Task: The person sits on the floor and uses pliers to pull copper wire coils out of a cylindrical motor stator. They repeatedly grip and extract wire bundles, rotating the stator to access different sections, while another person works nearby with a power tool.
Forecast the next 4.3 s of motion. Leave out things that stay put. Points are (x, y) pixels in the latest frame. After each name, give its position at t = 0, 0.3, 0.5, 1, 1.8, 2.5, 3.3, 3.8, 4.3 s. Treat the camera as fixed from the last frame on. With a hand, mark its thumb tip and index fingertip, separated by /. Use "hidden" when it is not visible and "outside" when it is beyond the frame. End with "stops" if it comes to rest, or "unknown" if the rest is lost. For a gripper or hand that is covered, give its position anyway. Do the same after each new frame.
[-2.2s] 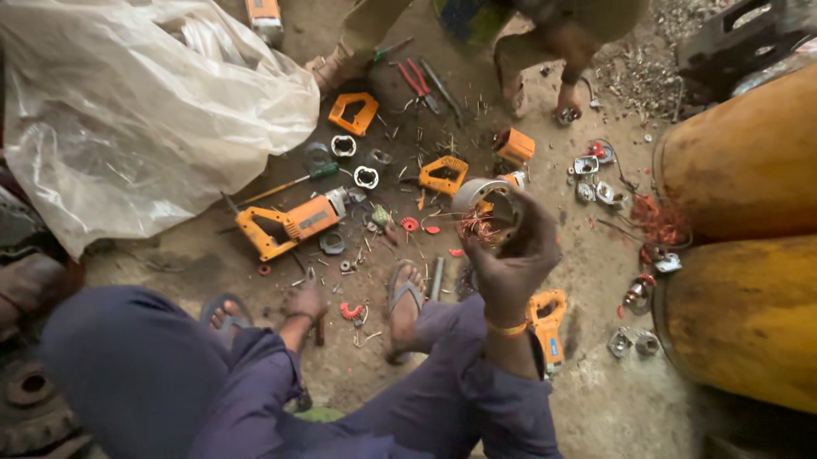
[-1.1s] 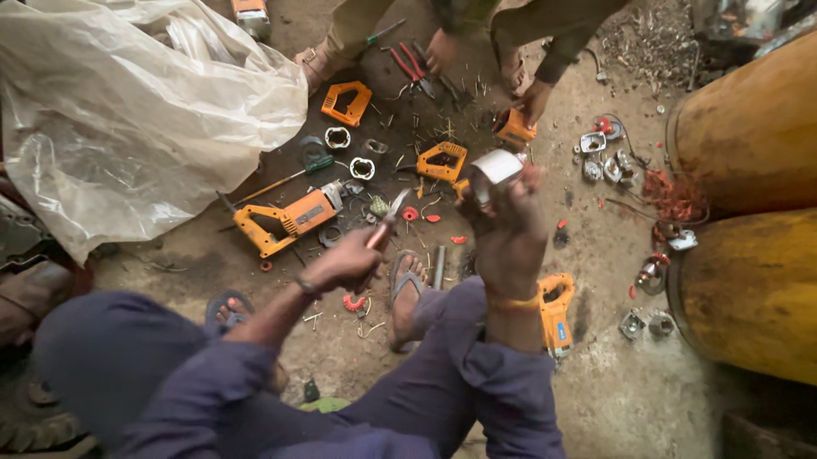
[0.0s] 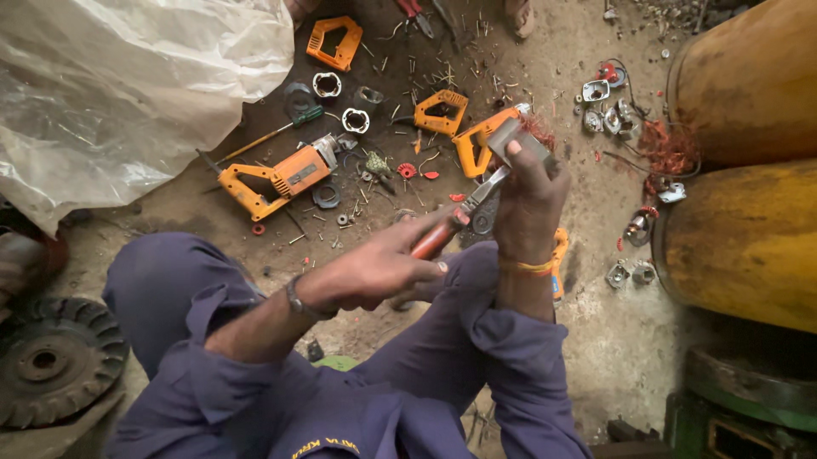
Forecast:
cylindrical metal motor stator: (521, 148) (516, 148) (522, 137) (516, 147) (509, 144) (505, 142) (511, 101) (512, 97) (522, 100)
pliers with reddish-brown handles: (457, 218) (465, 215) (467, 208) (468, 216) (467, 208) (469, 210) (486, 153) stops
bundle of copper wire: (534, 138) (527, 146) (511, 155) (510, 165) (494, 165) (490, 166) (498, 118) (501, 115) (508, 118)
left hand: (441, 272)/(463, 225) (459, 257)/(454, 245) (460, 253)/(447, 248) (459, 266)/(467, 219) (463, 249)/(450, 245) (464, 255)/(459, 244) (483, 198)/(479, 197) (478, 190)/(472, 195) (484, 188)/(473, 190)
right hand: (520, 147)/(514, 131) (539, 139)/(518, 123) (539, 117)/(524, 110) (537, 132)/(514, 112) (527, 130)/(507, 123) (524, 123)/(504, 117) (527, 79)/(512, 80) (524, 82)/(510, 82) (533, 81)/(522, 87)

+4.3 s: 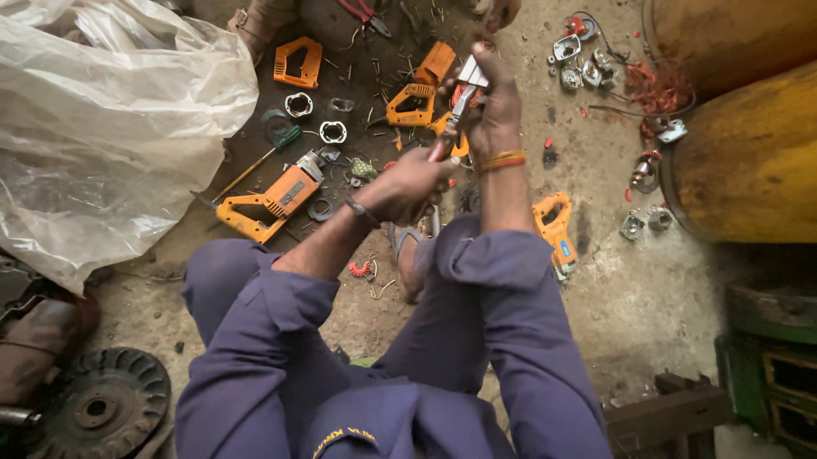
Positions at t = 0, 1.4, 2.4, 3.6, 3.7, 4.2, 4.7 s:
cylindrical metal motor stator: (474, 74) (467, 74) (466, 80) (581, 97) (567, 100) (539, 83) (586, 83)
pliers with reddish-brown handles: (448, 133) (448, 137) (454, 144) (371, 175) (368, 180) (361, 255) (357, 298)
bundle of copper wire: (465, 94) (461, 98) (460, 106) (377, 111) (372, 119) (367, 202) (362, 267)
left hand: (458, 167)/(449, 172) (456, 170)/(447, 168) (456, 186)/(454, 187) (388, 210)/(383, 203) (385, 217)/(379, 214) (369, 259)/(369, 259) (366, 307)/(365, 305)
right hand: (479, 53)/(471, 61) (471, 60)/(464, 45) (471, 51)/(461, 59) (618, 72)/(597, 62) (611, 72)/(588, 65) (591, 56)/(548, 48) (639, 67)/(591, 34)

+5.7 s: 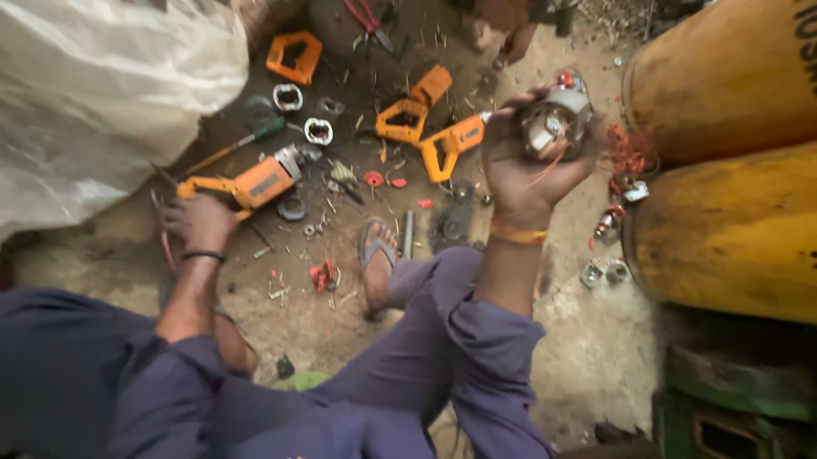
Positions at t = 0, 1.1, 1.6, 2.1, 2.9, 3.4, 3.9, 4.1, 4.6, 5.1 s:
cylindrical metal motor stator: (554, 125) (401, 101) (391, 91) (396, 117) (368, 114) (374, 82) (401, 106) (387, 119) (395, 139) (375, 129)
pliers with reddish-brown handles: (163, 227) (159, 209) stops
left hand: (239, 200)/(195, 189) (395, 126)/(401, 142) (343, 83)/(364, 101) (371, 88)/(383, 119) (359, 96)/(358, 90) (348, 30)/(355, 76) (367, 81)/(377, 90) (346, 124)/(349, 124) (367, 124)/(366, 121) (346, 115)/(346, 118)
right hand: (605, 120)/(562, 85) (419, 93)/(422, 54) (349, 109)/(428, 38) (346, 120)/(417, 68) (382, 64)/(356, 66) (391, 48)/(364, 52) (385, 95)/(375, 88) (403, 85)/(381, 99) (423, 128)/(395, 102) (413, 121)/(386, 99)

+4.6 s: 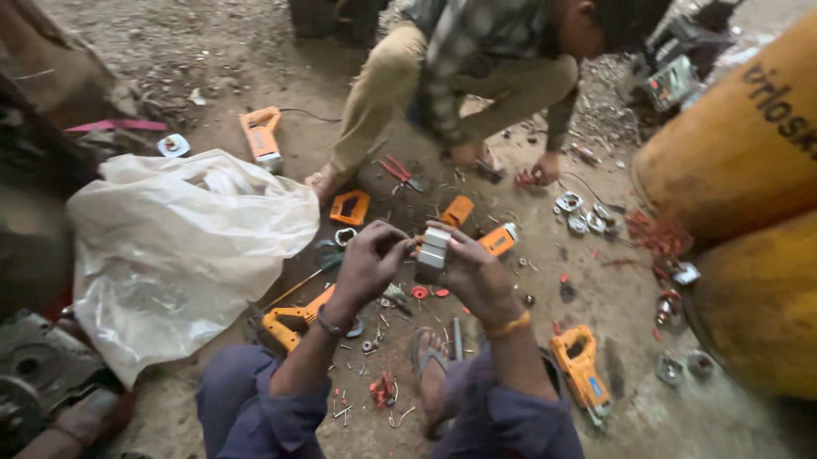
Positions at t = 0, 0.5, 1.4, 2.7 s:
cylindrical metal motor stator: (433, 252) (417, 248) (426, 237) (405, 304)
left hand: (411, 245)/(409, 243) (394, 242)/(394, 243) (408, 238)/(404, 234) (345, 247)/(353, 248)
right hand: (453, 241)/(429, 227) (445, 238)/(422, 226) (431, 237)/(442, 220) (407, 299)/(400, 290)

